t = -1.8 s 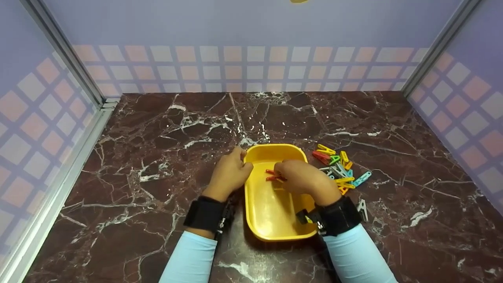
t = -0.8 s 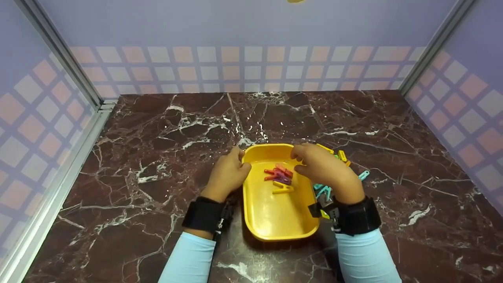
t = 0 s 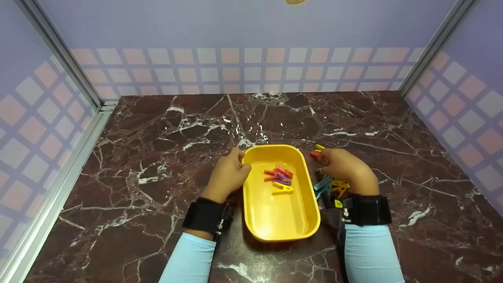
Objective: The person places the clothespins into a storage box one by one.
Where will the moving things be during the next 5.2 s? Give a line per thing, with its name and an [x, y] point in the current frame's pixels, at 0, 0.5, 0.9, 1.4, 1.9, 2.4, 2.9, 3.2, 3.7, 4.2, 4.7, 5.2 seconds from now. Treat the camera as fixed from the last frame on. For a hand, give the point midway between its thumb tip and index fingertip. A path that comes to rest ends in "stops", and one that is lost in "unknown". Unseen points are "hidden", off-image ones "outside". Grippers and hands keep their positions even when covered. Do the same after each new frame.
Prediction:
gray clothespin: hidden hidden hidden hidden hidden hidden hidden [312, 163] [314, 157] [292, 162] [271, 172] [272, 178]
right hand: [318, 164] [313, 167] [298, 165] [303, 159] [314, 166] [308, 163] [308, 164] [309, 160] [309, 155] [284, 161] [267, 175] [267, 180]

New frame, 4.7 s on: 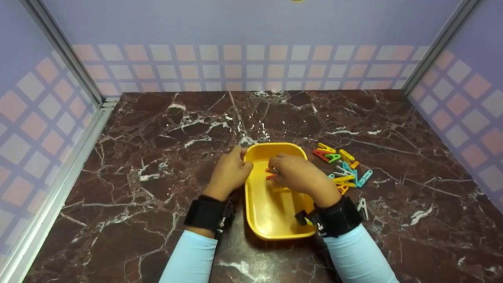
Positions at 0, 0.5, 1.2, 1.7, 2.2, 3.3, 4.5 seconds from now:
gray clothespin: [273, 171] [274, 176] [274, 177] [275, 178] [281, 179] stops
teal clothespin: [331, 178] [331, 178] [331, 178] [331, 178] [331, 178] [331, 178] [314, 168]
right hand: [269, 173] [269, 178] [270, 178] [270, 176] [276, 166] [317, 162] [310, 160]

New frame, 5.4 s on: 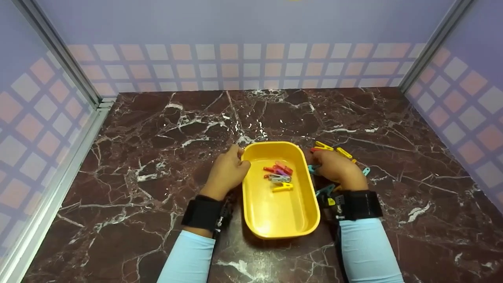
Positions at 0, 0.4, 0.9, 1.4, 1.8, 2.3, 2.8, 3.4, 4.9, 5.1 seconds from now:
teal clothespin: [312, 169] [312, 168] [312, 164] [313, 157] [305, 156] [284, 165] [276, 175] [274, 179] stops
right hand: [308, 163] [310, 165] [308, 161] [311, 155] [303, 156] [284, 165] [275, 173] [274, 172] [312, 185] [304, 188]

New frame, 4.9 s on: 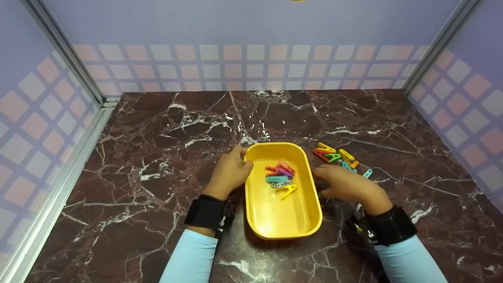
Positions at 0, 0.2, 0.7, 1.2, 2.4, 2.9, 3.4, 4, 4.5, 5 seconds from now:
teal clothespin: hidden [322, 191] [322, 184] [323, 184] [318, 165] [287, 168] [279, 173] [276, 174] [275, 176] [269, 176]
right hand: [314, 186] [306, 189] [320, 183] [318, 181] [318, 166] [288, 167] [280, 172] [277, 174] [276, 170] [303, 161]

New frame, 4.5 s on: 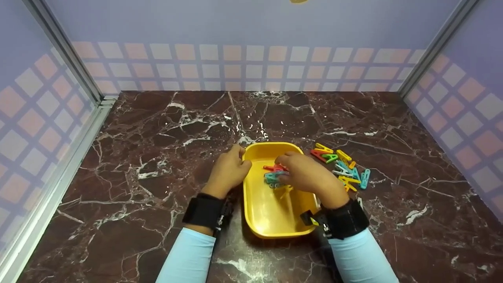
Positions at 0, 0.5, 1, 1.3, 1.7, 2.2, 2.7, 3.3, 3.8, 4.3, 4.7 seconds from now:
gray clothespin: [341, 171] [341, 171] [341, 171] [341, 171] [332, 173] [323, 173] [316, 173] [315, 168] [315, 164] [311, 163] [286, 167]
right hand: [274, 170] [301, 160] [333, 164] [335, 166] [325, 171] [319, 170] [312, 169] [308, 173] [310, 161] [306, 159] [280, 168]

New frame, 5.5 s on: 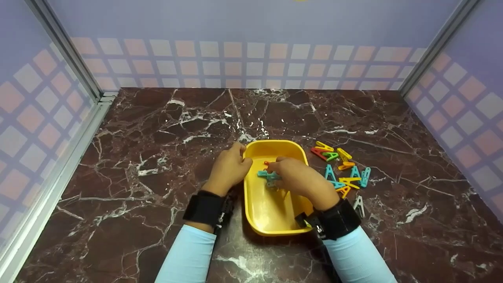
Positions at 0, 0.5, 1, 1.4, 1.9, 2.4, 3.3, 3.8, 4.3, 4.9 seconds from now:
teal clothespin: [329, 172] [328, 171] [328, 169] [327, 168] [318, 169] [315, 169] [317, 167] [317, 161] [305, 160] [280, 168]
right hand: [267, 177] [274, 168] [314, 160] [324, 171] [314, 166] [313, 166] [315, 165] [319, 163] [304, 160] [279, 168]

